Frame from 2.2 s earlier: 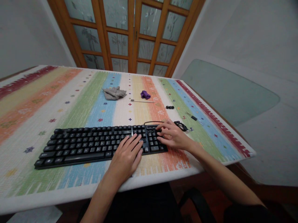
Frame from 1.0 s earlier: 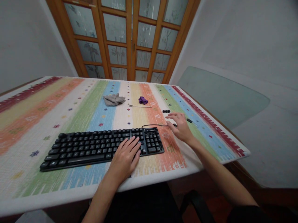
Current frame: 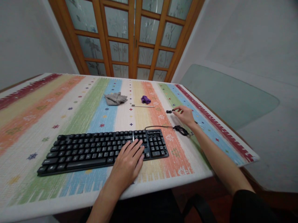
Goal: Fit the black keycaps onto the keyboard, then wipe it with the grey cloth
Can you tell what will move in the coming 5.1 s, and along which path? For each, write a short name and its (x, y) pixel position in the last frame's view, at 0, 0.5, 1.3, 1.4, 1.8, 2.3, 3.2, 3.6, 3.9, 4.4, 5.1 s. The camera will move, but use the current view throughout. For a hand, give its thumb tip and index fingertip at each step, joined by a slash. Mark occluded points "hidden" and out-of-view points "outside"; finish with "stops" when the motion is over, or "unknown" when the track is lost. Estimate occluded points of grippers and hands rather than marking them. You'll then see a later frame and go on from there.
black keycap: (173, 111) (156, 134) hidden hidden hidden hidden hidden hidden hidden hidden hidden
black keycap: (170, 112) (170, 112) (170, 112) (170, 112) (170, 112) (170, 112) (158, 127) (161, 125) (163, 123) (154, 127) hidden
right hand: (173, 112)/(172, 112) (158, 134)/(157, 136) (156, 140)/(154, 142) (157, 139)/(154, 141) (165, 125)/(162, 126) (171, 113)/(169, 112) (159, 127)/(158, 128) (163, 126)/(160, 126) (166, 125)/(163, 124) (156, 132)/(153, 130) (154, 139)/(150, 133)

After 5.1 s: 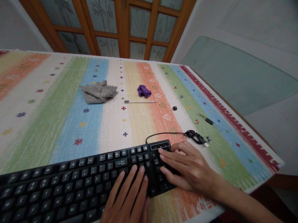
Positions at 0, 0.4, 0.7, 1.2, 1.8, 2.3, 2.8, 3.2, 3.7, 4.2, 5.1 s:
black keycap: (175, 108) (175, 108) (175, 108) (175, 108) (165, 134) (153, 157) hidden hidden hidden hidden hidden
black keyboard: (89, 188) (89, 188) (89, 188) (89, 188) (89, 188) (89, 188) (89, 188) (89, 188) (86, 191) (91, 184) (140, 176)
left hand: (142, 196)/(148, 180) (143, 195)/(148, 179) (144, 197)/(150, 180) (145, 199)/(150, 181) (147, 200)/(151, 181) (145, 202)/(151, 185) (146, 203)/(152, 187) (147, 202)/(152, 187) (68, 214)/(45, 199) outside (50, 194)/(32, 166)
right hand: (163, 166)/(157, 159) (163, 161)/(158, 159) (191, 133)/(184, 130) (179, 112)/(178, 106) (164, 136)/(164, 134) (156, 159)/(153, 159) (158, 167)/(150, 163) (157, 172)/(149, 162) (155, 186)/(154, 159) (149, 195)/(159, 159) (185, 168)/(204, 134)

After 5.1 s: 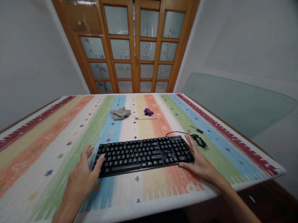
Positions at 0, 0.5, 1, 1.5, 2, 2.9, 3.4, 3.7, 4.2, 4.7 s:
grey cloth: (121, 114) (124, 113) (122, 114) (110, 132) (97, 149) (109, 169) (104, 148) (109, 146) (119, 146) (133, 145)
left hand: (101, 154)/(91, 145) (123, 116)/(123, 109) (119, 115)/(118, 116) (111, 131)/(112, 128) (97, 179)/(96, 139) (99, 178)/(93, 137) stops
right hand: (178, 162)/(187, 135) (190, 153)/(196, 136) (189, 145)/(186, 139) (108, 152)/(108, 125) (97, 157)/(95, 146) (116, 178)/(104, 179) (107, 153)/(93, 154) (112, 153)/(98, 153) (124, 152)/(110, 153) (140, 150)/(125, 150)

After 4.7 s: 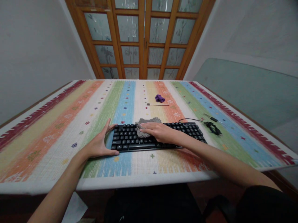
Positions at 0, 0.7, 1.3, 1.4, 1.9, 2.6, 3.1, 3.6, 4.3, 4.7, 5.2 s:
grey cloth: (147, 127) (164, 126) (177, 125) (177, 125) (186, 120) (118, 127) (124, 130) (138, 131) (157, 130) (166, 129) (174, 127)
right hand: (153, 133)/(140, 131) (173, 133)/(157, 130) (185, 132)/(171, 128) (186, 131)/(171, 129) (189, 123)/(183, 122) (124, 131)/(117, 129) (126, 138)/(120, 136) (144, 137)/(133, 137) (163, 136)/(155, 134) (171, 136)/(164, 133) (179, 133)/(172, 131)

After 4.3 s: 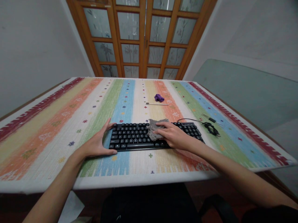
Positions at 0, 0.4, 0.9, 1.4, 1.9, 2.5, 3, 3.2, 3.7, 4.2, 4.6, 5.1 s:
grey cloth: (156, 129) (165, 129) (173, 127) (147, 116) (116, 131) (129, 131) (139, 130) (143, 130) (156, 130) (166, 129) (173, 129) (139, 122)
right hand: (162, 136)/(154, 134) (169, 136)/(162, 132) (177, 133)/(171, 131) (152, 122)/(146, 118) (116, 138)/(115, 136) (131, 140)/(129, 138) (143, 138)/(139, 137) (148, 138)/(143, 136) (158, 138)/(155, 136) (169, 136)/(167, 136) (174, 134)/(175, 137) (140, 128)/(138, 126)

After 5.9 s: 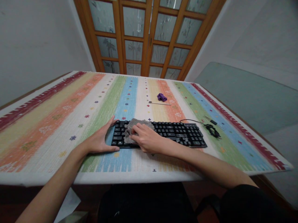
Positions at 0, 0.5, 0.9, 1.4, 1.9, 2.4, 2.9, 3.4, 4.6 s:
grey cloth: (134, 130) (150, 130) (163, 131) (179, 131) (164, 123) (119, 132) (130, 133) (141, 136) (171, 135)
right hand: (136, 141)/(133, 139) (151, 140)/(150, 139) (164, 139)/(162, 138) (179, 139)/(178, 140) (165, 129)/(162, 128) (117, 143)/(115, 141) (129, 144)/(127, 142) (142, 146)/(139, 144) (173, 142)/(172, 143)

